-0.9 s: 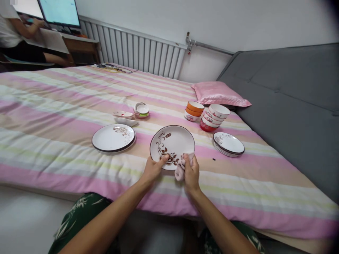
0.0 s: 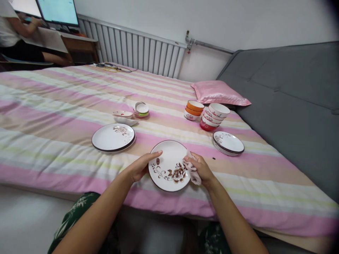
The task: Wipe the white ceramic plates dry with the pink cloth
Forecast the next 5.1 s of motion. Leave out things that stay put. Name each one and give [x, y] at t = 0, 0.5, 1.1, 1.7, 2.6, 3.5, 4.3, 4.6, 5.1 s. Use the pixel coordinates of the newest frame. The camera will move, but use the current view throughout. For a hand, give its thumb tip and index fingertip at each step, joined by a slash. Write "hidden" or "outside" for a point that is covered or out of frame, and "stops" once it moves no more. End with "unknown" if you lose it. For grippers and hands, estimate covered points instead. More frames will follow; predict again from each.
white ceramic plate with brown floral pattern: [171, 165] [170, 157] [164, 149] [171, 162] [167, 157] [169, 159] [173, 160] [174, 162] [176, 161]
pink cloth: [192, 169] [189, 167] [192, 178] [184, 163] [176, 155] [176, 154] [179, 150] [178, 149] [170, 157]
left hand: [163, 153]/[166, 157] [162, 151]/[164, 154] [156, 147]/[158, 148] [164, 151]/[167, 157] [158, 150]/[164, 154] [163, 151]/[166, 161] [168, 154]/[170, 164] [172, 160]/[174, 163] [176, 168]/[175, 160]
right hand: [186, 157]/[183, 157] [186, 154]/[183, 155] [185, 165]/[182, 166] [194, 149]/[187, 146] [176, 165]/[178, 151] [179, 164]/[178, 150] [187, 160]/[183, 145] [182, 162]/[180, 147] [177, 170]/[166, 163]

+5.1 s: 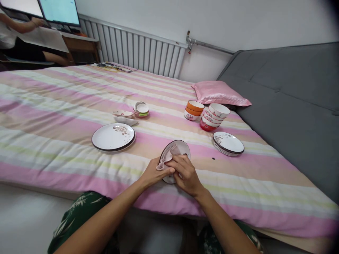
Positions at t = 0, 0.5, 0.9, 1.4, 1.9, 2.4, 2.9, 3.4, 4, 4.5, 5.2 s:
white ceramic plate with brown floral pattern: [175, 161] [174, 160] [173, 160] [173, 160] [172, 161] [173, 160] [168, 155] [167, 153] [166, 151] [169, 154] [175, 163]
pink cloth: [169, 157] [170, 172] [172, 178] [191, 150] [179, 163] [173, 180] [204, 152] [192, 156] [194, 154] [191, 158] [191, 163]
left hand: [175, 168]/[174, 160] [172, 161]/[172, 163] [170, 159]/[170, 163] [171, 159]/[171, 163] [170, 157]/[169, 163] [169, 156]/[167, 166] [159, 149]/[163, 154] [157, 148]/[161, 150] [156, 147]/[161, 148] [159, 149]/[162, 152] [170, 164]/[170, 158]
right hand: [176, 170]/[166, 163] [179, 176]/[166, 172] [183, 180]/[168, 177] [196, 159]/[190, 147] [187, 169]/[179, 161] [182, 186]/[169, 182] [206, 155]/[207, 150] [194, 154]/[194, 147] [197, 152]/[197, 148] [195, 150]/[192, 149] [190, 152]/[186, 152]

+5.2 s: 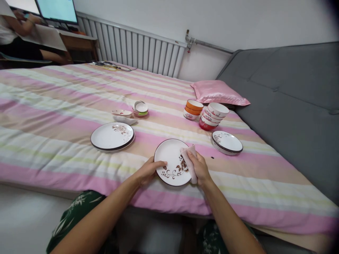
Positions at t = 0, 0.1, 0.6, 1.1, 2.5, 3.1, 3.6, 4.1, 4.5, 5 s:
white ceramic plate with brown floral pattern: [174, 162] [174, 162] [173, 155] [173, 151] [172, 154] [175, 153] [173, 170] [172, 159] [168, 154] [165, 149]
pink cloth: [190, 162] [191, 161] [189, 162] [185, 167] [188, 162] [191, 161] [189, 164] [189, 161] [186, 162] [183, 164]
left hand: [169, 163]/[169, 158] [170, 163]/[169, 157] [170, 160]/[169, 155] [174, 161]/[173, 152] [166, 154]/[168, 152] [167, 154]/[171, 153] [167, 162]/[170, 160] [165, 155]/[166, 153] [160, 152]/[161, 149] [157, 150]/[157, 146]
right hand: [189, 151]/[186, 151] [189, 151]/[186, 150] [190, 151]/[188, 148] [188, 155]/[185, 151] [188, 152]/[186, 148] [191, 150]/[186, 148] [186, 155]/[179, 156] [188, 151]/[182, 153] [184, 153]/[179, 152] [181, 155]/[176, 158]

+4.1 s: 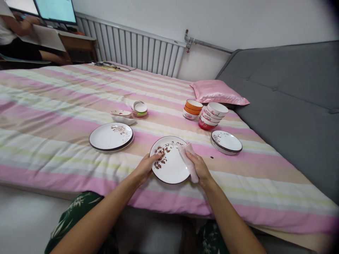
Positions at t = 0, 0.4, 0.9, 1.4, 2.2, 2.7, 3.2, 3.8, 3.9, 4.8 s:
white ceramic plate with brown floral pattern: [171, 159] [167, 154] [164, 150] [161, 147] [163, 149] [157, 147] [158, 148] [159, 149] [159, 149] [168, 158]
pink cloth: [188, 161] [184, 162] [181, 164] [182, 165] [182, 147] [182, 147] [181, 147] [195, 147] [197, 150] [168, 152]
left hand: [164, 155]/[165, 153] [159, 152]/[160, 149] [156, 150]/[156, 146] [154, 149]/[154, 145] [158, 150]/[158, 147] [154, 150]/[153, 148] [155, 150]/[155, 149] [156, 150]/[156, 150] [156, 150]/[156, 150] [161, 153]/[165, 152]
right hand: [187, 151]/[181, 153] [183, 153]/[178, 152] [180, 155]/[175, 158] [186, 152]/[177, 161] [196, 151]/[201, 142] [186, 151]/[186, 143] [183, 154]/[182, 143] [215, 145]/[215, 144] [216, 145]/[220, 145] [186, 154]/[190, 148]

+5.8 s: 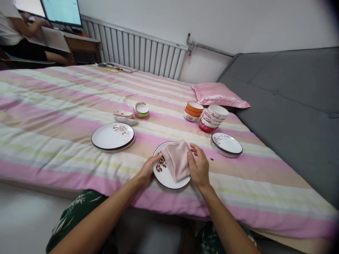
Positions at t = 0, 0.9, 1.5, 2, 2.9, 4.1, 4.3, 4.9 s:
white ceramic plate with brown floral pattern: [173, 165] [174, 170] [169, 160] [173, 155] [173, 162] [175, 160] [174, 167] [173, 157]
pink cloth: [177, 159] [180, 164] [178, 159] [182, 156] [182, 157] [184, 155] [182, 159] [183, 154]
left hand: [164, 155]/[169, 157] [165, 157]/[171, 160] [158, 152]/[163, 150] [163, 153]/[170, 152] [165, 166]/[169, 159] [164, 154]/[169, 163] [167, 165]/[167, 169] [167, 162]/[167, 162]
right hand: [191, 153]/[191, 144] [184, 157]/[181, 155] [182, 155]/[180, 154] [186, 154]/[184, 152] [186, 154]/[182, 154] [188, 153]/[182, 153] [186, 155]/[181, 154] [186, 153]/[182, 151]

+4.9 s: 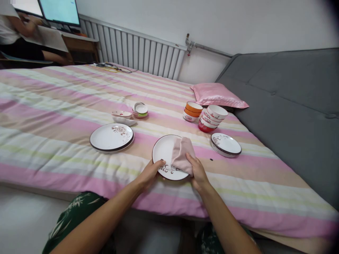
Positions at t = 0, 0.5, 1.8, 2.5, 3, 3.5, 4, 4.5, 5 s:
white ceramic plate with brown floral pattern: [172, 157] [170, 153] [171, 158] [168, 153] [173, 158] [174, 162] [170, 153] [163, 146] [176, 163]
pink cloth: [183, 155] [180, 155] [182, 155] [180, 154] [184, 154] [185, 155] [182, 152] [188, 153] [206, 146]
left hand: [166, 163]/[166, 163] [170, 161]/[171, 164] [164, 166]/[167, 164] [168, 162]/[168, 156] [157, 150]/[159, 163] [166, 168]/[166, 168] [167, 162]/[166, 165] [163, 158]/[163, 158] [169, 171]/[169, 172]
right hand: [186, 153]/[182, 152] [182, 157]/[178, 156] [185, 154]/[179, 154] [181, 156]/[176, 154] [187, 154]/[182, 155] [188, 155]/[182, 154] [183, 155]/[178, 155] [190, 154]/[188, 150] [206, 152]/[212, 141]

